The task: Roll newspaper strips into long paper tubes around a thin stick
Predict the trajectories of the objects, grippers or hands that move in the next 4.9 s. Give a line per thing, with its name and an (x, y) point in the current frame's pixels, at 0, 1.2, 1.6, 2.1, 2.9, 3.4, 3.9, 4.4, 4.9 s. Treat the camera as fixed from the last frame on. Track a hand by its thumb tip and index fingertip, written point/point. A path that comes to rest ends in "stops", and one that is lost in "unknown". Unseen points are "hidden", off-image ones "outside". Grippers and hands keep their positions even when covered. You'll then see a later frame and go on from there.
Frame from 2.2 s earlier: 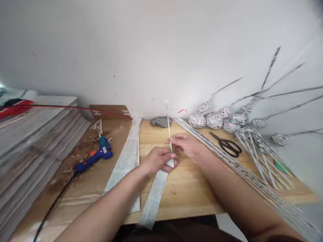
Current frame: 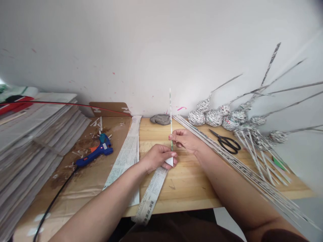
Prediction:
partly rolled newspaper tube: (172, 148) (172, 147) (173, 147) (173, 147) (174, 146) (175, 147) (175, 146) (173, 142) (175, 136)
left hand: (177, 153)/(178, 159) (178, 153)/(178, 159) (178, 154)/(178, 159) (178, 154)/(178, 159) (178, 155)/(178, 161) (180, 158)/(181, 163) (180, 158)/(180, 165) (178, 153)/(177, 160) (175, 153)/(171, 154)
right hand: (170, 136)/(172, 140) (171, 135)/(171, 140) (171, 136)/(174, 139) (172, 133)/(170, 137) (173, 131)/(173, 136) (174, 134)/(173, 139) (174, 130)/(175, 135) (172, 133)/(172, 137) (170, 139)/(173, 138)

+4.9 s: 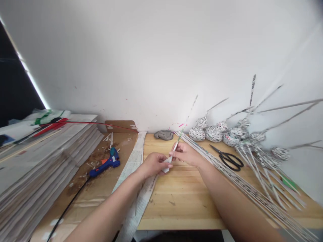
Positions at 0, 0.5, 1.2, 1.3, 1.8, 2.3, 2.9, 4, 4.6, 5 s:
partly rolled newspaper tube: (174, 151) (173, 145) (169, 148) (169, 149) (169, 150) (171, 146) (173, 149) (164, 150) (164, 153) (162, 151)
left hand: (174, 166)/(171, 167) (136, 127)/(138, 129) (168, 152)/(171, 152) (168, 146)/(168, 138) (167, 137)/(165, 133) unknown
right hand: (170, 153)/(173, 152) (175, 141)/(178, 143) (169, 146)/(171, 147) (167, 148)/(170, 149) (164, 151)/(168, 151) (168, 146)/(171, 146) (167, 148)/(167, 149) (169, 153)/(169, 156) (167, 152)/(167, 161) (165, 155)/(167, 157)

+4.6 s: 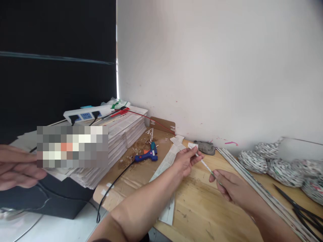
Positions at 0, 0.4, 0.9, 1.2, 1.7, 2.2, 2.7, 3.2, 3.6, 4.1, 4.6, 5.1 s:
partly rolled newspaper tube: (209, 170) (208, 167) (208, 168) (210, 171) (208, 170) (209, 169) (208, 172) (208, 171) (208, 169) (211, 169) (214, 176) (211, 182)
left hand: (197, 147)/(196, 150) (196, 146)/(194, 150) (198, 149)/(197, 151) (198, 149)/(198, 151) (198, 150)/(198, 151) (198, 150)/(199, 152) (198, 151)/(199, 152) (197, 151)/(198, 152) (196, 148)/(196, 149) (190, 142)/(191, 143) stops
right hand: (215, 171)/(211, 181) (212, 172)/(211, 175) (212, 171)/(209, 175) (212, 171)/(210, 179) (211, 172)/(209, 180) (211, 172)/(209, 178) (211, 173)/(207, 182) (211, 172)/(208, 179) (209, 171)/(207, 176) (214, 173)/(213, 179) (220, 176)/(215, 188) (215, 181)/(212, 190)

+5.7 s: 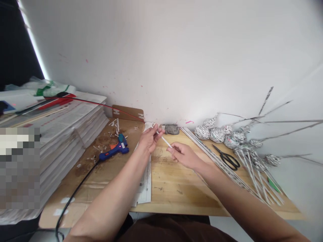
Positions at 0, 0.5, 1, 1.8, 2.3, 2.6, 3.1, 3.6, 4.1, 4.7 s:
right hand: (171, 148)/(170, 153) (171, 144)/(171, 149) (168, 145)/(170, 148) (167, 144)/(169, 148) (167, 145)/(169, 147) (167, 142)/(167, 147) (165, 142)/(167, 146) (166, 140)/(165, 146) (166, 141)/(166, 149) (165, 139)/(165, 146)

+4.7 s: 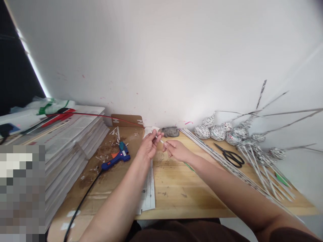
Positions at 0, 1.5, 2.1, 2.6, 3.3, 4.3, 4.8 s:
partly rolled newspaper tube: (174, 153) (173, 153) (178, 158) (173, 150) (172, 151) (169, 146) (177, 156)
right hand: (164, 143)/(165, 150) (164, 144)/(166, 151) (162, 135)/(161, 136) (166, 147)/(170, 148) (166, 144)/(165, 152) (165, 145)/(165, 148) (165, 143)/(162, 150)

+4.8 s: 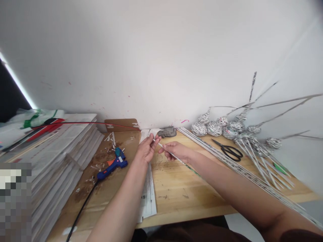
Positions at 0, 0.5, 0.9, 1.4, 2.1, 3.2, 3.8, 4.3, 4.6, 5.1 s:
partly rolled newspaper tube: (175, 157) (176, 156) (173, 158) (169, 154) (173, 157) (180, 162) (181, 158) (171, 150) (167, 149) (166, 149)
right hand: (162, 145)/(160, 153) (163, 146)/(161, 154) (164, 150)/(163, 156) (160, 148)/(161, 153) (170, 156)/(171, 163) (182, 164)/(183, 174) (183, 161)/(184, 161) (168, 150)/(171, 154) (164, 149)/(167, 151) (163, 147)/(166, 151)

